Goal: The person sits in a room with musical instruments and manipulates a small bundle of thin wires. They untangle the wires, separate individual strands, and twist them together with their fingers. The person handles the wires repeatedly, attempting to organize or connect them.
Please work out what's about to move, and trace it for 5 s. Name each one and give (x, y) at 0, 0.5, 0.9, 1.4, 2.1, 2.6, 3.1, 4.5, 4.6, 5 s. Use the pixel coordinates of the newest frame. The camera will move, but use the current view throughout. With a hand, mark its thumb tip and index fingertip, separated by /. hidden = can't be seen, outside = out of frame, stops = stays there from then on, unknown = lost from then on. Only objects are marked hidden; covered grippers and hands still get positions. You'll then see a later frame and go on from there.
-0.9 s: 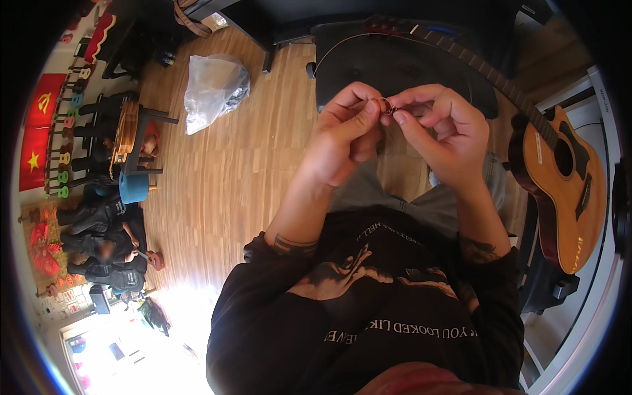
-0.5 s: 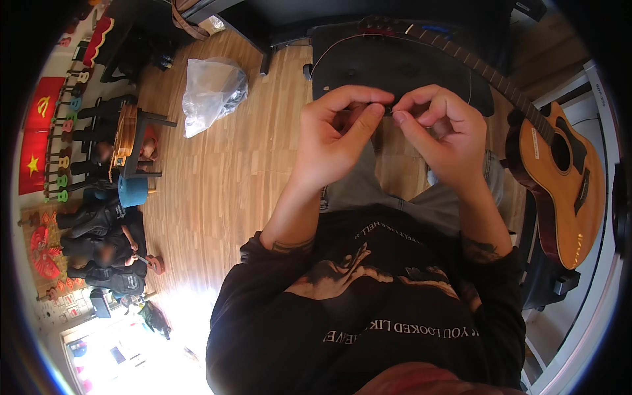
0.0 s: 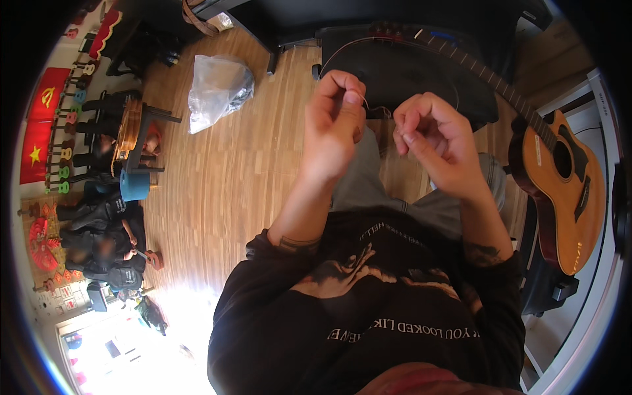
thin copper-colored guitar strings: (383, 110) (420, 117) (441, 132) hidden hidden hidden (386, 144) (431, 127) hidden hidden
left hand: (361, 94)/(360, 94) (403, 119)/(405, 112) (426, 126)/(428, 119) (377, 106)/(376, 95) (357, 103)/(363, 95) (378, 94)/(397, 98) (281, 109)/(300, 104) (395, 98)/(425, 108) (349, 85)/(374, 88) (230, 86)/(257, 85)
right hand: (409, 134)/(416, 134) (446, 125)/(455, 117) (455, 158)/(474, 153) (478, 170)/(506, 165) (605, 260)/(606, 252) (578, 247)/(588, 211) (446, 147)/(439, 147) (537, 222)/(463, 149) (544, 195)/(481, 151) (560, 174)/(549, 192)

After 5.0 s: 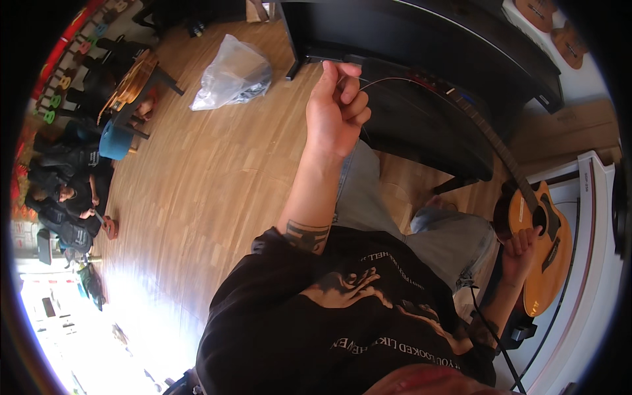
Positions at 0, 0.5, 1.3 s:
left hand: (324, 64)/(353, 77) (452, 152)/(435, 166) (479, 120)/(492, 122)
right hand: (541, 227)/(530, 239) (483, 183)/(495, 146) (495, 182)/(490, 172)

